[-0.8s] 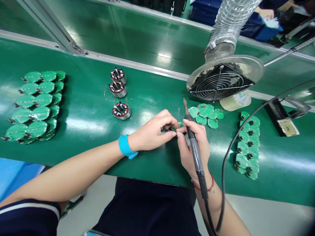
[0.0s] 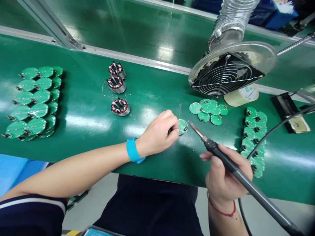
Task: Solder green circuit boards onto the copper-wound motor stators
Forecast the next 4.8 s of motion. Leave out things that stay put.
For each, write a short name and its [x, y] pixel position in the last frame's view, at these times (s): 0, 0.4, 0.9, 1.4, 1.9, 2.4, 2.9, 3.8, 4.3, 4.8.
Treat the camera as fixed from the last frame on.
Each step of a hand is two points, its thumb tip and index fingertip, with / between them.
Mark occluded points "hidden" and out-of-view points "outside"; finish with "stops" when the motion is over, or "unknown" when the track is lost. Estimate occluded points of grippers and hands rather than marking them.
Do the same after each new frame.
soldering iron: [236, 172] [234, 174] [225, 162] [216, 151] [209, 142] [209, 139] [196, 138] [200, 142] [199, 145] [202, 150]
round green circuit board: [182, 127] [183, 127] [183, 127] [182, 127] [179, 129] [185, 129] [179, 131] [180, 135] [181, 136] [181, 138]
copper-wound motor stator: hidden hidden hidden hidden [177, 134] [175, 130] [173, 132] [177, 138] [178, 139] [179, 142]
left hand: [173, 128]/[173, 135] [175, 126]/[174, 134] [175, 126]/[174, 134] [175, 126]/[175, 132] [179, 126]/[180, 131] [179, 139]/[182, 122] [179, 141]/[182, 123] [178, 142]/[185, 132] [176, 144]/[183, 136] [181, 146]/[179, 136]
right hand: [207, 155]/[216, 143] [207, 160]/[214, 151] unknown

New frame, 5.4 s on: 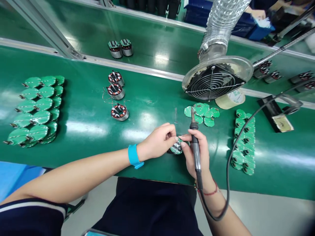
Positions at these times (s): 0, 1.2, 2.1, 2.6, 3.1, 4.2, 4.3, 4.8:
soldering iron: [196, 149] [209, 155] [241, 131] [209, 126] [203, 122] [191, 138] [187, 140] [194, 138]
round green circuit board: [177, 146] [185, 147] [162, 45] [113, 40] stops
copper-wound motor stator: [176, 149] [184, 151] [162, 52] [116, 47] stops
copper-wound motor stator: [120, 112] [120, 112] [120, 112] [121, 117] [170, 142] [178, 137] [175, 137] [169, 136]
round green circuit board: [198, 119] [198, 119] [198, 119] [198, 119] [197, 118] [182, 138] [178, 138] [175, 138]
left hand: [177, 138]/[173, 140] [178, 162]/[182, 143] [155, 56]/[150, 53] [126, 124]/[126, 121] [165, 149]/[174, 132] [168, 149]/[165, 146] [170, 146]/[165, 147] [176, 142]/[176, 136]
right hand: [183, 142]/[188, 131] [191, 147]/[199, 133] [236, 117]/[235, 110] [198, 123]/[204, 116] [193, 123]/[200, 113] [180, 142]/[175, 129] [179, 143]/[173, 130] [179, 139]/[180, 127]

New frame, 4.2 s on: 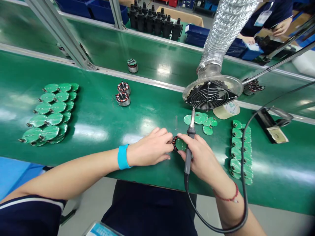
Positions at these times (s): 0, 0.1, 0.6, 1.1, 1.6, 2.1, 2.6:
soldering iron: [190, 144] [186, 146] [192, 144] [194, 141] [220, 162] [223, 161] [222, 163]
copper-wound motor stator: [177, 144] [175, 143] [169, 142] [173, 143] [174, 145] stops
round green circuit board: [181, 144] [178, 143] [175, 143] [177, 140] stops
left hand: [168, 155]/[165, 152] [170, 152]/[165, 152] [176, 148]/[176, 142] [174, 138]/[172, 141] [171, 137]/[172, 141] stops
right hand: [179, 148]/[175, 135] [179, 149]/[174, 136] [179, 145]/[180, 133] [181, 142]/[183, 131] [198, 149]/[201, 138] [204, 148]/[205, 149] [202, 150]/[203, 151]

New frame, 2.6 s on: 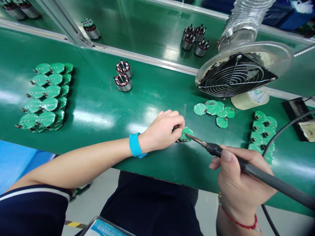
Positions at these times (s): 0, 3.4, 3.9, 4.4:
soldering iron: [246, 167] hidden hidden [235, 128]
copper-wound motor stator: [181, 138] [174, 135] stops
round green circuit board: [186, 134] [179, 133] stops
left hand: [177, 128]/[178, 133] [207, 42]/[202, 37] unknown

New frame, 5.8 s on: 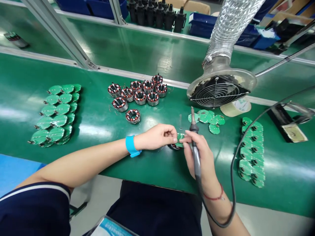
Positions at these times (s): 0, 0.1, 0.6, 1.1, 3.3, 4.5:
soldering iron: [195, 147] [211, 157] [230, 175] [221, 176] [213, 170] [194, 149]
copper-wound motor stator: [176, 144] [177, 145] [181, 145] [183, 145] [184, 142] [179, 142]
left hand: [179, 142]/[174, 141] [177, 142]/[174, 142] [174, 140]/[172, 144] [176, 139]/[173, 143] [176, 138]/[175, 144] [173, 137]/[173, 142]
right hand: [186, 143]/[184, 132] [197, 147]/[199, 132] [205, 162]/[210, 159] [198, 160]/[202, 158] [195, 159]/[202, 144] [181, 146]/[184, 130]

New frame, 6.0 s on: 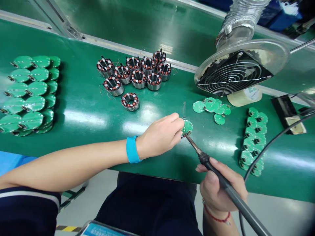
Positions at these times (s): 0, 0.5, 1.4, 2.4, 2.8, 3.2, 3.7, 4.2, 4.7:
soldering iron: [234, 175] [229, 173] [210, 137] [202, 135] [203, 137] [209, 138] [206, 141] [205, 144] [215, 149]
copper-wound motor stator: [184, 133] [184, 134] [182, 134] [177, 130] [178, 130] [181, 135] [180, 136] [180, 139] [184, 145]
round green circuit board: [187, 127] [187, 128] [184, 131] [187, 130] [187, 131] [185, 131] [183, 134] [182, 135] [187, 142]
left hand: [178, 129]/[177, 136] [178, 129]/[177, 136] [182, 131]/[180, 134] [180, 138]/[188, 122] [177, 137]/[188, 122] [188, 139]/[188, 130] [183, 141]/[190, 133] [187, 146]/[185, 135] [187, 150]/[197, 135]

